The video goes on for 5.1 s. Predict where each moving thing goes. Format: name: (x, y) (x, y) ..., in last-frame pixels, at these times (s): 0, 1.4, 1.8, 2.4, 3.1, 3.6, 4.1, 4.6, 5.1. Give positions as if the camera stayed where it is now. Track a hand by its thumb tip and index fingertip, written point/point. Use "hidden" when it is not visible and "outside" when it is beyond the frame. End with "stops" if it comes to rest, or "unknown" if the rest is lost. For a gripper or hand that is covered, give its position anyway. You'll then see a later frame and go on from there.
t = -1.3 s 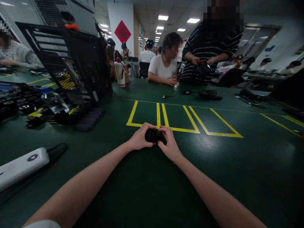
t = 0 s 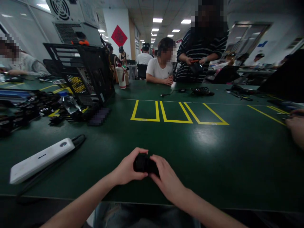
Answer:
black round plastic housing: (141, 163) hidden hidden hidden (157, 128) (154, 127) (151, 131) stops
black screw-on cap: (154, 167) (207, 179) (209, 180) (205, 178) (161, 129) (159, 128) (156, 131) stops
right hand: (153, 173)/(148, 159) (199, 173)/(201, 168) (201, 173)/(202, 168) (197, 173)/(197, 167) (160, 127)/(158, 124) (160, 127)/(158, 125) (157, 133)/(156, 128) stops

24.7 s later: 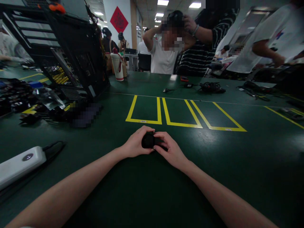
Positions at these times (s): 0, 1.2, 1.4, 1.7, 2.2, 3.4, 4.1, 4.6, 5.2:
black round plastic housing: (148, 140) (147, 137) (147, 137) (142, 165) outside hidden (132, 147) (152, 142) (151, 145)
black screw-on cap: (156, 141) (160, 142) (161, 144) (159, 174) outside (231, 216) (177, 174) (159, 142) (159, 145)
left hand: (153, 150)/(157, 132) (153, 147)/(154, 129) (153, 147)/(153, 129) (147, 179)/(150, 153) outside unknown
right hand: (157, 147)/(154, 138) (157, 148)/(158, 134) (160, 149)/(159, 135) (157, 183)/(153, 160) outside (218, 210)/(217, 195) (168, 170)/(163, 161) (157, 145)/(156, 137) (157, 151)/(155, 140)

